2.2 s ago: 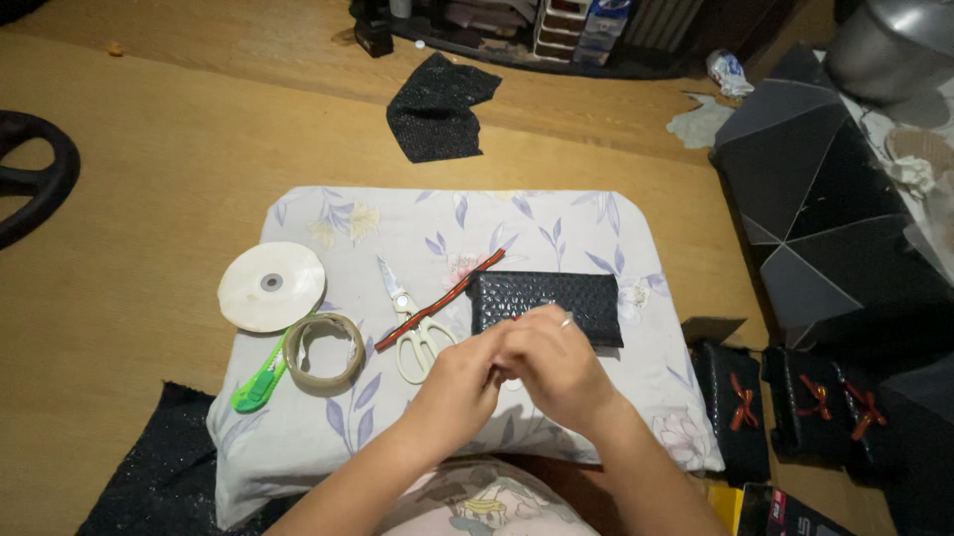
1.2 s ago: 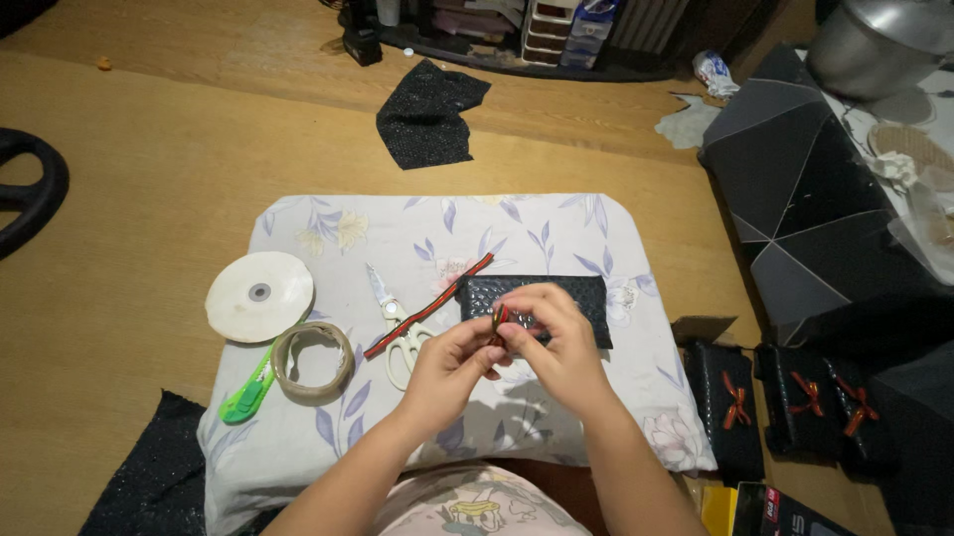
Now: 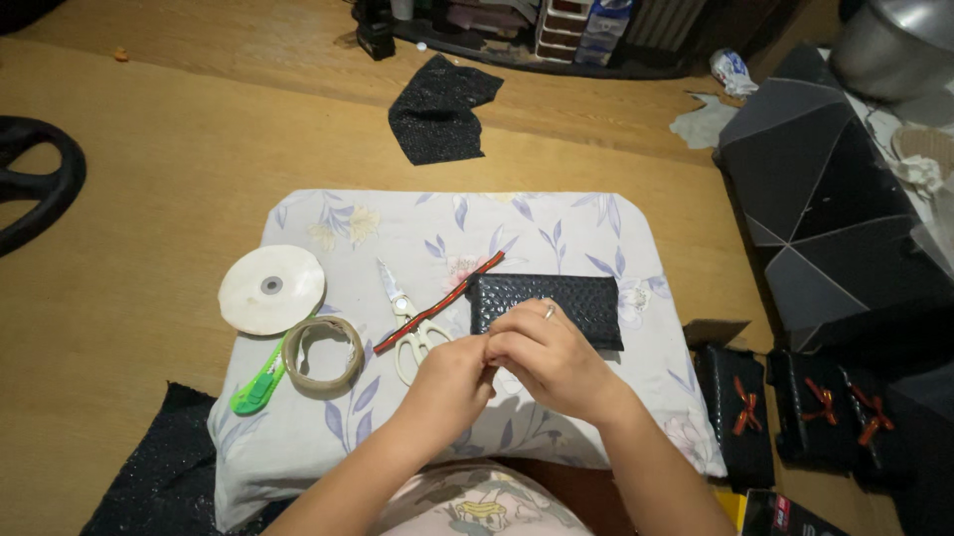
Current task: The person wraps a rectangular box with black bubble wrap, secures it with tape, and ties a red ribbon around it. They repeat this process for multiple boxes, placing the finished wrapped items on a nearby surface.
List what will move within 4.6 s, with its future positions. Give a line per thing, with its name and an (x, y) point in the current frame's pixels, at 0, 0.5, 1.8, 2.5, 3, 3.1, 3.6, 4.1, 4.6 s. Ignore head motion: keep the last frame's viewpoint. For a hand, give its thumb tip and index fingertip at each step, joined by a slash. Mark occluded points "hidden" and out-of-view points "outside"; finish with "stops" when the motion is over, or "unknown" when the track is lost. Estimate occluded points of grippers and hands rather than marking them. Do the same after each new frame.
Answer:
red striped ribbon bow: (506, 324) (503, 323) (503, 324) (535, 340) (541, 349) (539, 352) (530, 336) (548, 318) (552, 299)
left hand: (496, 365)/(505, 353) (495, 377)/(509, 315) (467, 314)/(504, 310) (532, 371)/(538, 340) (522, 361)/(524, 344) (520, 359)/(520, 349) (507, 339)/(475, 309) (531, 316)/(529, 317) (526, 294)/(520, 293)
right hand: (495, 362)/(495, 355) (517, 313)/(509, 296) (523, 336)/(530, 314) (537, 346)/(536, 330) (545, 349)/(541, 341) (540, 355)/(539, 349) (528, 348)/(529, 340) (567, 329)/(557, 307) (568, 304)/(569, 292)

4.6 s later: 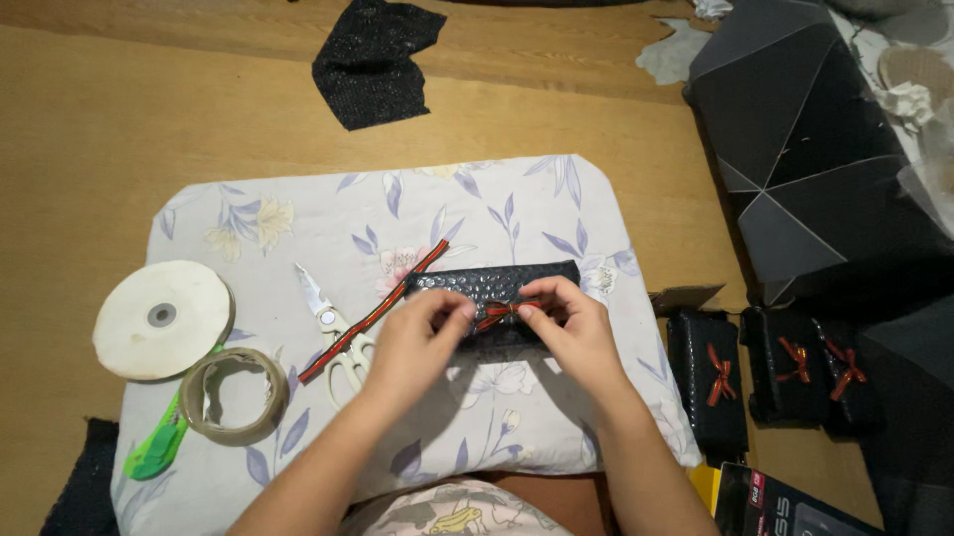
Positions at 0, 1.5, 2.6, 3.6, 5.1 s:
red striped ribbon bow: (504, 311) (497, 307) (563, 324) (919, 438) (881, 459)
black bubble-wrapped box: (495, 302) (495, 302) (576, 320) (920, 446) (890, 466)
black bubble-wrapped box: (710, 381) (710, 381) (710, 381) (690, 381) (706, 370)
left hand: (470, 313)/(465, 309) (485, 299)/(470, 288) (521, 373)/(571, 278) (704, 445)/(668, 396) (715, 379)/(694, 340)
right hand: (525, 312)/(525, 297) (507, 306)/(514, 296) (631, 354)/(659, 314) outside outside

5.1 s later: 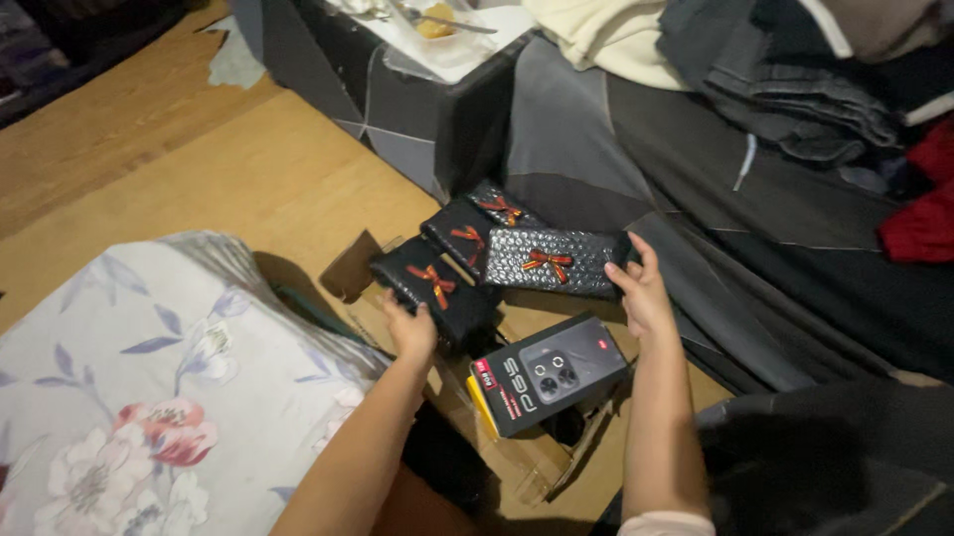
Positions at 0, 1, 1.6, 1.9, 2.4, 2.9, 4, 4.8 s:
red striped ribbon bow: (549, 262) (560, 280) (581, 285) stops
black bubble-wrapped box: (556, 262) (558, 279) outside stops
black P65 phone box: (552, 372) (567, 358) (459, 342) (273, 406) (225, 384) (165, 410) (147, 336) (147, 336)
left hand: (423, 301)/(388, 285) (536, 426)/(537, 330) (398, 471)/(380, 366) outside/(79, 517) outside outside outside outside
right hand: (607, 267)/(628, 234) (591, 248)/(592, 231) (481, 337)/(480, 260) (291, 403)/(300, 329) (220, 454)/(260, 397) (127, 507)/(162, 440) outside outside

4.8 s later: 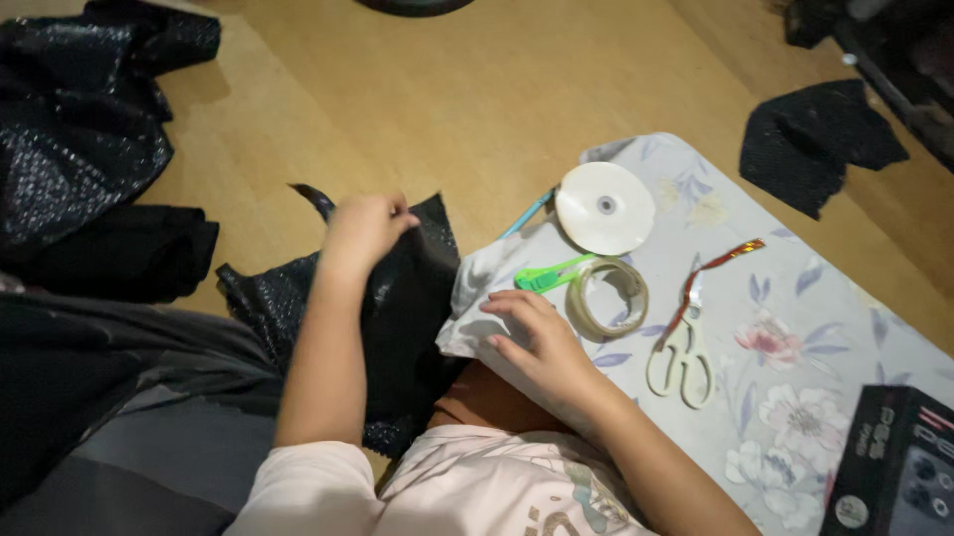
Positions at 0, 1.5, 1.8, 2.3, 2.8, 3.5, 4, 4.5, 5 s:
red striped ribbon strip: (692, 283) (722, 332) (657, 271) (673, 282) stops
black P65 phone box: (899, 469) (899, 469) (899, 469) (899, 469) (874, 506) (905, 527) outside (821, 510) (785, 497)
black bubble wrap sheet: (391, 313) outside (868, 528) (869, 523) (840, 462) outside outside outside outside
left hand: (418, 222)/(402, 214) (713, 321)/(717, 320) (650, 259)/(651, 257) (794, 375)/(803, 340) (736, 331)/(735, 343) (798, 261)/(817, 238) outside (903, 354)/(897, 350) outside
right hand: (494, 342)/(488, 310) (903, 478)/(925, 463) (766, 390)/(780, 360) (791, 382)/(810, 369) (886, 482)/outside outside outside outside outside

